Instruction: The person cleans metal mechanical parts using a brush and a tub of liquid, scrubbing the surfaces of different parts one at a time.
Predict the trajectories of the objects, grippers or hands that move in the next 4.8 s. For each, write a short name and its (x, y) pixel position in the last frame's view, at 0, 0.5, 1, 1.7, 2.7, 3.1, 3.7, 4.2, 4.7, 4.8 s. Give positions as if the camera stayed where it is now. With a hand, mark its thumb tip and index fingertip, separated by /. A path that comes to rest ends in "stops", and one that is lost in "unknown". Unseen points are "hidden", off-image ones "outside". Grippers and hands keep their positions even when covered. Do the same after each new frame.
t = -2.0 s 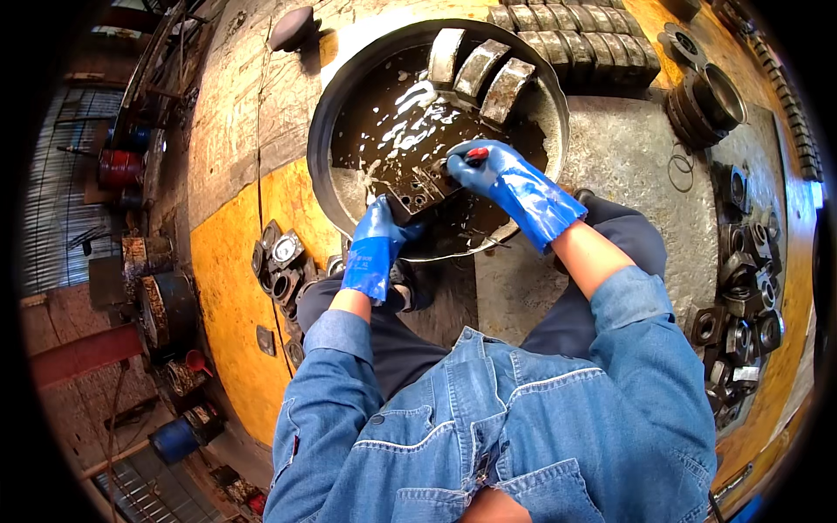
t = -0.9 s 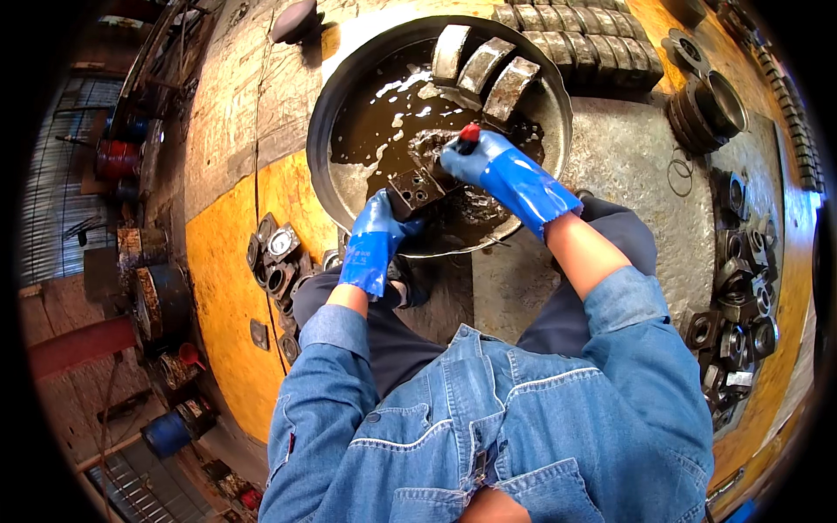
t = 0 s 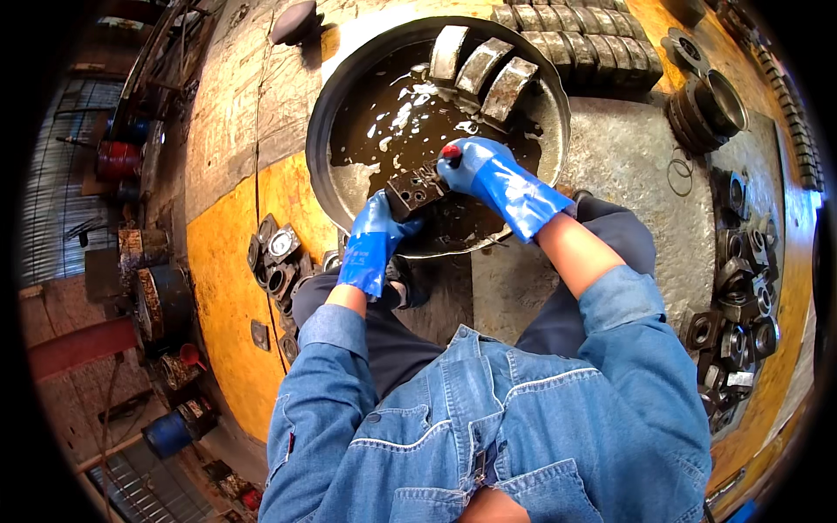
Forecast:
brush with red-tipped handle: (446, 161) (482, 137) (449, 140) (430, 160) (451, 143) (485, 138) (457, 142) (500, 142) (445, 136) (445, 140)
right hand: (442, 166)/(454, 162) (470, 143)/(478, 152) (435, 148)/(440, 152) (426, 168)/(435, 165) (443, 152)/(451, 141) (475, 149)/(483, 148) (451, 146)/(459, 144) (484, 150)/(488, 154) (433, 141)/(439, 148) (431, 149)/(441, 156)

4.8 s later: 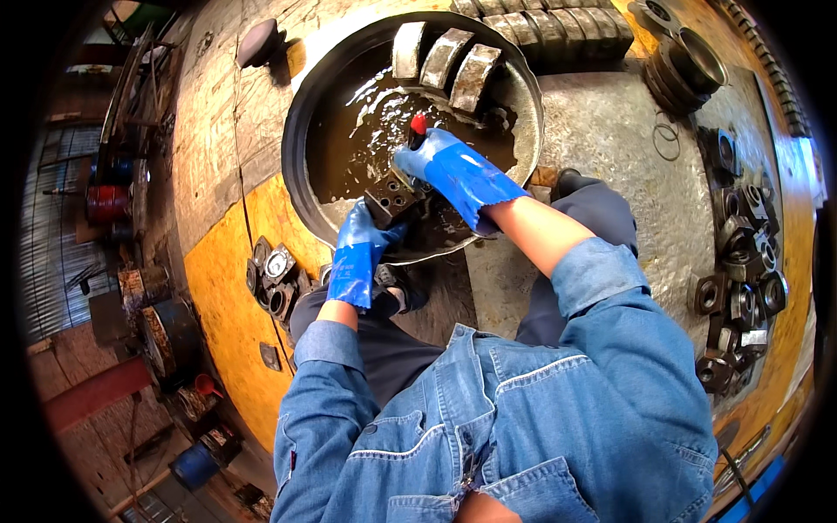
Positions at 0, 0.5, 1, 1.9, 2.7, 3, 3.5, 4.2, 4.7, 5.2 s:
curved metal block with holes: (398, 196) (394, 199) (403, 193) (407, 185) (402, 194) (407, 190) (399, 198) (401, 176) (400, 172) (404, 180)
brush with red-tipped handle: (413, 144) (439, 147) (419, 133) (473, 139) (463, 140) (452, 134) (416, 156) (481, 117) (521, 97) hidden
left hand: (398, 228)/(381, 204) (399, 238)/(372, 215) (405, 228)/(386, 205) (403, 224)/(377, 201) (403, 230)/(377, 208) (404, 227)/(382, 206) (404, 228)/(379, 204) (410, 212)/(384, 198) (414, 186)/(409, 200) (400, 192)/(404, 202)
right hand: (400, 156)/(412, 161) (432, 163)/(439, 165) (418, 129)/(432, 150) (465, 154)/(475, 152) (458, 143)/(463, 144) (433, 141)/(439, 143) (409, 167)/(410, 168) (458, 104)/(472, 87) (440, 188)/(447, 187) (457, 221)/(424, 227)

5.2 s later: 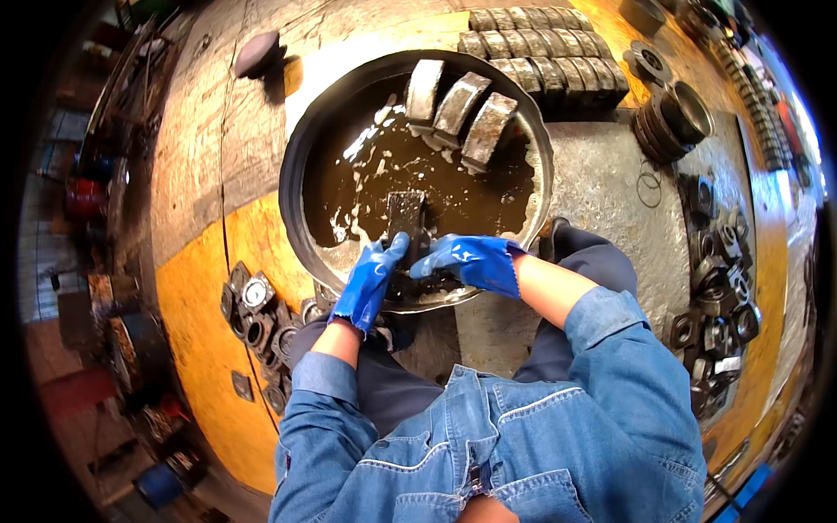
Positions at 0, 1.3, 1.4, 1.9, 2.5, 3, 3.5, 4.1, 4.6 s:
curved metal block with holes: (407, 225) (445, 270) (446, 272) (437, 281) (446, 272) (442, 276) stops
left hand: (400, 236)/(400, 245) (420, 241)/(411, 210) (428, 236)/(420, 205) (412, 256)/(410, 216) (421, 248)/(418, 212) (421, 252)/(412, 216) (419, 258)/(414, 221) stops
right hand: (460, 271)/(429, 275) (414, 268)/(434, 253) (408, 279)/(425, 260) (405, 281)/(430, 255) (419, 267)/(441, 247) (415, 267)/(436, 252) (407, 274)/(438, 250) (406, 268)/(428, 259) (405, 269)/(428, 254)

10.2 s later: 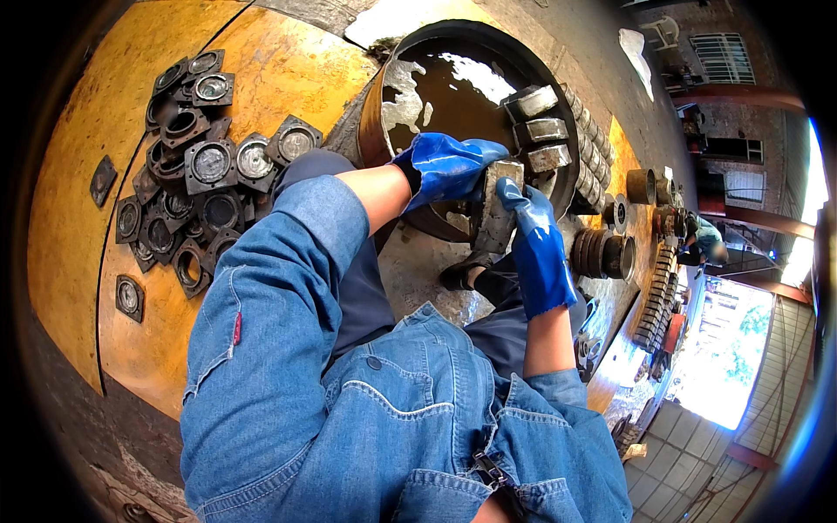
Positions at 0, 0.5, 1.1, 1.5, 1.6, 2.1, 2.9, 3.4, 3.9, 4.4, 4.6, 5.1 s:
curved metal block with holes: (496, 208) (495, 214) (477, 159) (509, 147) (558, 162) hidden hidden hidden hidden hidden hidden hidden
curved silver metal block: (535, 101) (535, 101) (535, 101) (535, 101) (535, 101) (535, 101) (535, 101) (540, 105) (488, 87) (462, 108) (464, 121) (448, 141)
left hand: (492, 187)/(514, 160) (490, 179)/(506, 161) (450, 118)/(449, 138) (480, 95)/(464, 105) (541, 116)/(524, 120) (663, 323)/(652, 318) (491, 132)/(468, 132) (549, 90)/(536, 87) (499, 70)/(489, 78) (477, 80)/(462, 93) (477, 92)/(455, 105) (447, 111)/(431, 120)
right hand: (510, 185)/(505, 190) (497, 187)/(496, 189) (497, 197)/(491, 192) (553, 212)/(536, 202) (581, 224)/(566, 213) (621, 401)/(629, 414) (490, 198)/(496, 196) (458, 219)/(459, 206) (456, 222)/(459, 212) (509, 200)/(503, 203) (501, 228)/(498, 212) (453, 245)/(448, 234)

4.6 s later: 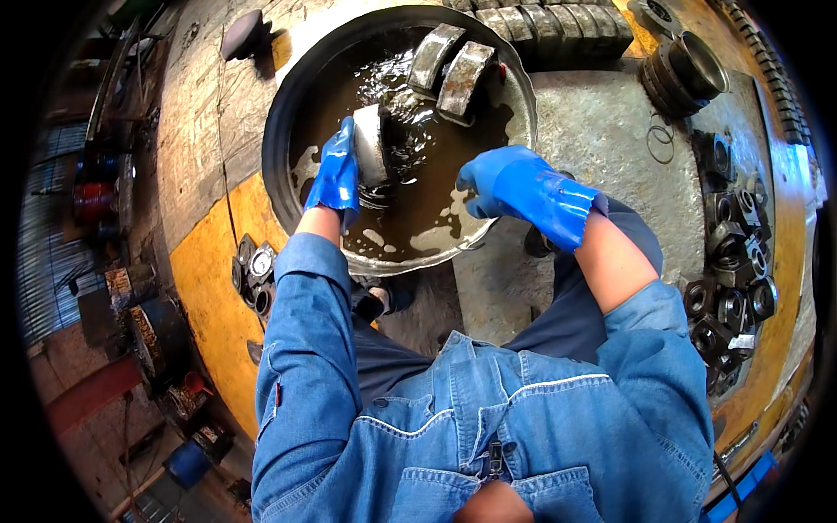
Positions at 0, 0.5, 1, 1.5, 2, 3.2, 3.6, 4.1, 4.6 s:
curved silver metal block: (371, 145) (373, 181) (371, 176) (371, 176) (365, 163) (354, 183) (360, 173) stops
thin bent metal wire tool: hidden hidden (436, 175) (396, 196) (419, 154) (411, 189) (407, 179) (418, 185) (411, 201)
left hand: (347, 117)/(362, 134) (345, 164)/(356, 170) (344, 202)/(363, 205) (357, 185)/(376, 189) (383, 184)/(341, 174) (365, 199)/(349, 194) stops
right hand: (472, 213)/(469, 189) (464, 252)/(456, 242) (462, 157)/(462, 160) (437, 210)/(421, 181) (451, 174)/(450, 170) (437, 195)/(441, 189) (430, 185)/(437, 180) (438, 191)/(445, 186) (437, 210)/(445, 209)

